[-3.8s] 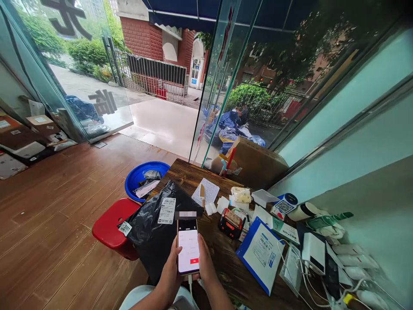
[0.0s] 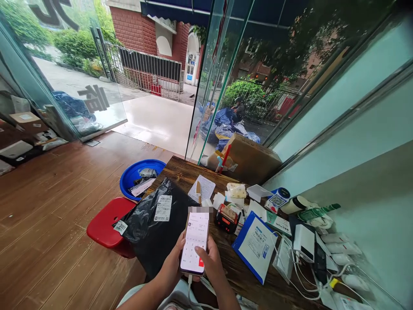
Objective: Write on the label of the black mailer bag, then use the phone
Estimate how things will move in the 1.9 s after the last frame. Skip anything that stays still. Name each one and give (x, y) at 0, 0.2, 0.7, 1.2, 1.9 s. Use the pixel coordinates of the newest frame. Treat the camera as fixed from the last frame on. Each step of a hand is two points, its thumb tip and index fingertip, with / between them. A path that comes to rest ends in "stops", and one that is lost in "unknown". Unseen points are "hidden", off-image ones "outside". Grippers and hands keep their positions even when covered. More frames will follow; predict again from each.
right hand: (196, 246)/(195, 232) (202, 253)/(196, 234) (200, 264)/(195, 232) (198, 237)/(195, 230) (201, 251)/(194, 234)

